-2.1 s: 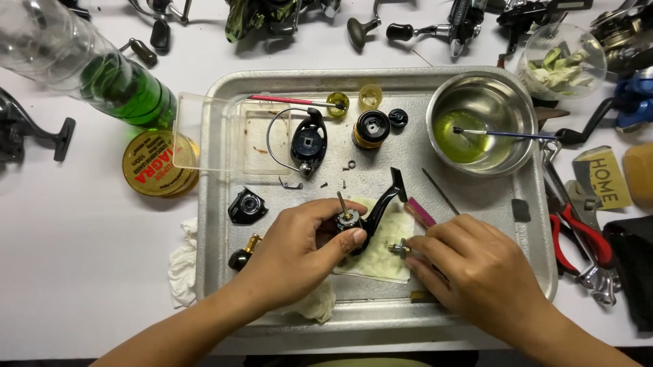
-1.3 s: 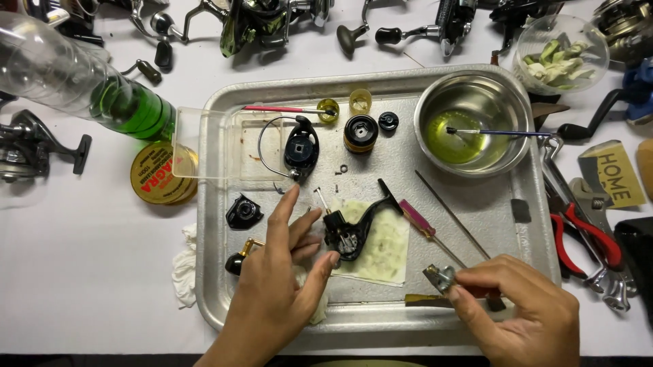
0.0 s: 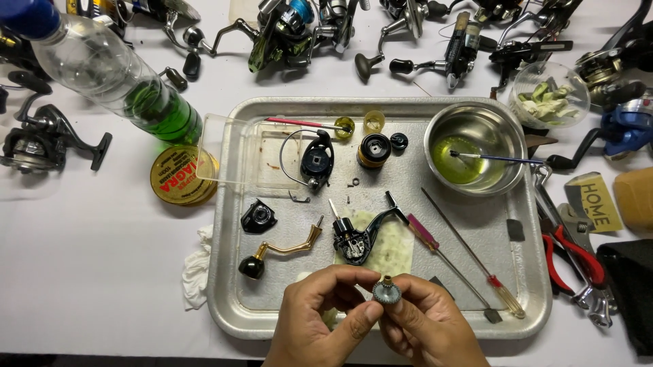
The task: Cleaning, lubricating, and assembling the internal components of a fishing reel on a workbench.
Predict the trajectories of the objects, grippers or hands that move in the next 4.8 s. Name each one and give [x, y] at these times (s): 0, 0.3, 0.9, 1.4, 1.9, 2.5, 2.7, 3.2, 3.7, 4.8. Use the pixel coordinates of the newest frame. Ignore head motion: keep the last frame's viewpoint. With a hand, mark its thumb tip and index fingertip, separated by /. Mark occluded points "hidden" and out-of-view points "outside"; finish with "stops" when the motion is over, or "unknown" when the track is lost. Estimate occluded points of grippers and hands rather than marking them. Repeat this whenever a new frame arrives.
round metal drive gear: [386, 293] [385, 299] [394, 302] [241, 136] [248, 146] [268, 149] [275, 151] [283, 154] [294, 157] [364, 235]
pink-handled brush: [306, 123] [306, 123] [306, 123] [306, 123] [282, 120] [328, 74] [359, 90] [363, 111] [368, 105] [476, 242]
left hand: [380, 306]/[378, 276] [386, 313]/[385, 284] [389, 312]/[392, 297] [240, 150]/[243, 138] [244, 152]/[248, 150] [262, 157]/[266, 155] [268, 159]/[273, 155] [277, 161]/[281, 157] [284, 166]/[289, 161] [355, 239]/[359, 233]
right hand: [389, 297]/[382, 304] [387, 308]/[377, 309] [396, 305]/[409, 293] [385, 181]/[381, 175] [291, 127]/[291, 116] [317, 83]/[320, 80] [348, 99]/[352, 90] [350, 121]/[352, 110] [354, 113]/[355, 108] [449, 241]/[485, 233]

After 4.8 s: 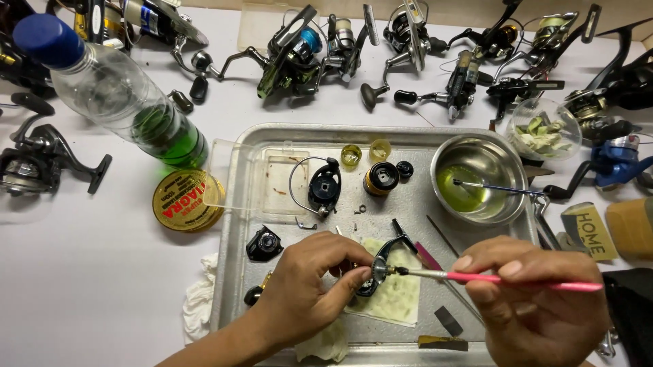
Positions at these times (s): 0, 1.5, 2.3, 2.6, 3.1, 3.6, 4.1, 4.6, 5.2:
round metal drive gear: [380, 269] [374, 280] [378, 292] [376, 289] [376, 291] [373, 282] [373, 276] [374, 277] [379, 277]
pink-handled brush: [495, 279] [476, 299] [467, 300] [475, 306] [468, 272] [475, 287] [463, 309] [470, 298] [398, 132]
left hand: [370, 273]/[373, 267] [369, 274]/[373, 278] [369, 283]/[376, 283] [370, 281]/[375, 284] [373, 283]/[376, 286] [371, 279]/[375, 284] [373, 277]/[376, 280] [373, 276]/[375, 279] [367, 277]/[372, 273]
right hand: [471, 279]/[508, 273] [454, 294]/[483, 294] [442, 299]/[470, 297] [450, 305]/[474, 306] [449, 278]/[470, 266] [450, 287]/[479, 280] [437, 313]/[460, 304] [444, 292]/[471, 292] [387, 141]/[388, 131]

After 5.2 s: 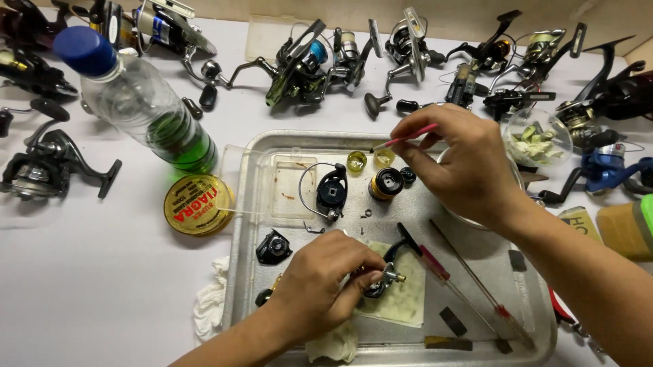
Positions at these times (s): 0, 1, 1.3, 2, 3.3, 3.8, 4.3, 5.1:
round metal drive gear: [389, 275] [388, 275] [387, 275] [382, 260] [381, 279] [379, 276] [380, 272] [379, 269]
pink-handled brush: [405, 138] [370, 142] [369, 142] [472, 156] [480, 264] [493, 274] [479, 288] [465, 275]
left hand: [378, 275]/[382, 271] [380, 273]/[378, 269] [379, 272]/[378, 270] [371, 260]/[378, 260] [378, 277]/[382, 275] [375, 272]/[378, 270] stops
right hand: [395, 146]/[396, 137] [356, 149]/[366, 146] [355, 147]/[366, 145] [451, 165]/[463, 156] [459, 265]/[472, 262] [463, 271]/[483, 271] [449, 286]/[462, 284] [438, 277]/[453, 272]

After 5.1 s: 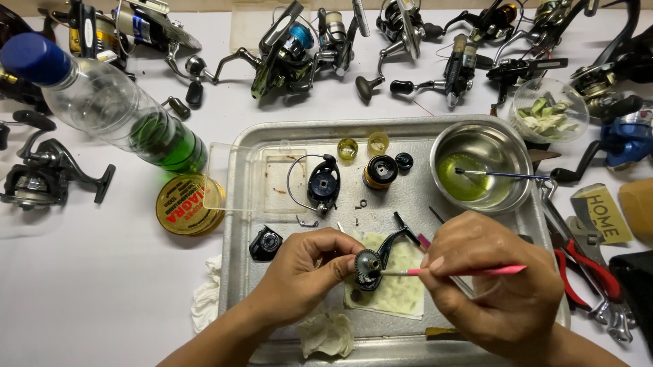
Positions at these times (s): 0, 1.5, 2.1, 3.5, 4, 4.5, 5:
round metal drive gear: [368, 264] [371, 272] [374, 280] [370, 262] [371, 260] [368, 261] [372, 275]
pink-handled brush: [449, 271] [444, 274] [447, 264] [360, 125] [363, 127] [501, 229] [436, 246]
left hand: [363, 262]/[368, 262] [367, 268]/[370, 264] [371, 278]/[377, 275] [360, 260]/[365, 262] [359, 258]/[365, 258] [365, 262]/[372, 265] [367, 275]/[374, 272]
right hand: [421, 273]/[436, 268] [418, 274]/[430, 272] [433, 275]/[442, 267] [349, 135]/[353, 125] [355, 135]/[355, 128] [479, 237]/[509, 222] [425, 256]/[439, 242]

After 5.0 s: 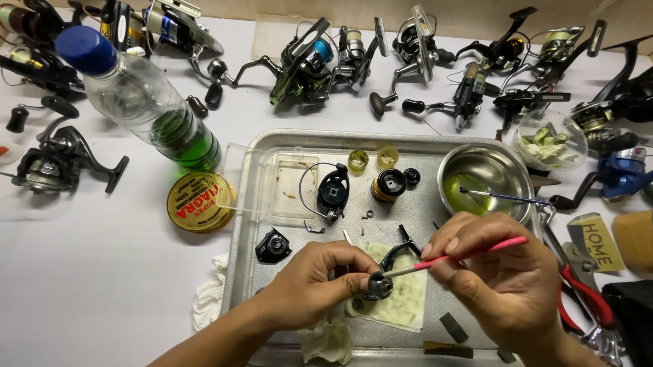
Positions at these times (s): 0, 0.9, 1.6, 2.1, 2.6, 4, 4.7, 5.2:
pink-handled brush: [449, 259] [462, 271] [483, 291] [473, 298] [475, 297] [466, 311] [468, 298] [458, 282]
left hand: [375, 284]/[381, 282] [374, 283]/[380, 285] [373, 282]/[377, 282] [373, 282]/[380, 285] [374, 282]/[380, 281] [369, 273]/[375, 270] stops
right hand: [437, 268]/[453, 255] [440, 273]/[454, 271] [458, 284]/[473, 283] [442, 293]/[461, 295] [441, 289]/[459, 290] [428, 302]/[454, 306] [438, 288]/[453, 290] [431, 281]/[448, 280]

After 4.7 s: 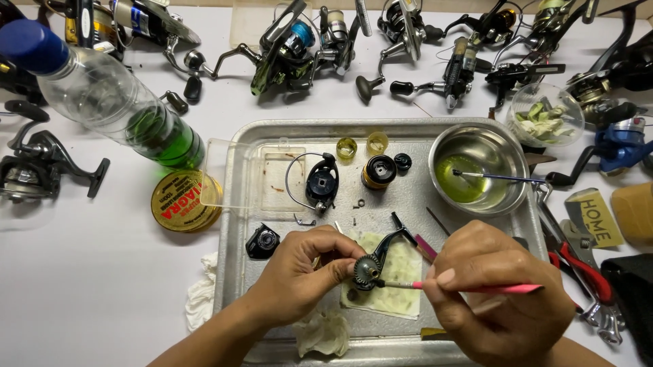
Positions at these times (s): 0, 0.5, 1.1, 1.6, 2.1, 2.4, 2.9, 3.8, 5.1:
round metal drive gear: [365, 269] [365, 271] [366, 275] [367, 273] [369, 282] [370, 282] [370, 276] [368, 265] [368, 266]
pink-handled brush: [459, 286] [448, 270] [461, 266] [469, 263] [441, 258] [439, 256] [470, 258] [448, 301] [449, 285]
left hand: [362, 265]/[366, 263] [363, 266]/[367, 265] [363, 268]/[369, 269] [364, 272]/[369, 271] [368, 280]/[373, 278] [367, 279]/[371, 277] [367, 278]/[374, 279] [362, 265]/[365, 267] [362, 265]/[367, 264]
right hand: [428, 278]/[443, 279] [420, 271]/[438, 269] [429, 269]/[449, 263] [433, 263]/[458, 260] [422, 270]/[435, 259] [424, 271]/[434, 255] [442, 262]/[466, 256] [413, 298]/[434, 298] [415, 278]/[440, 280]

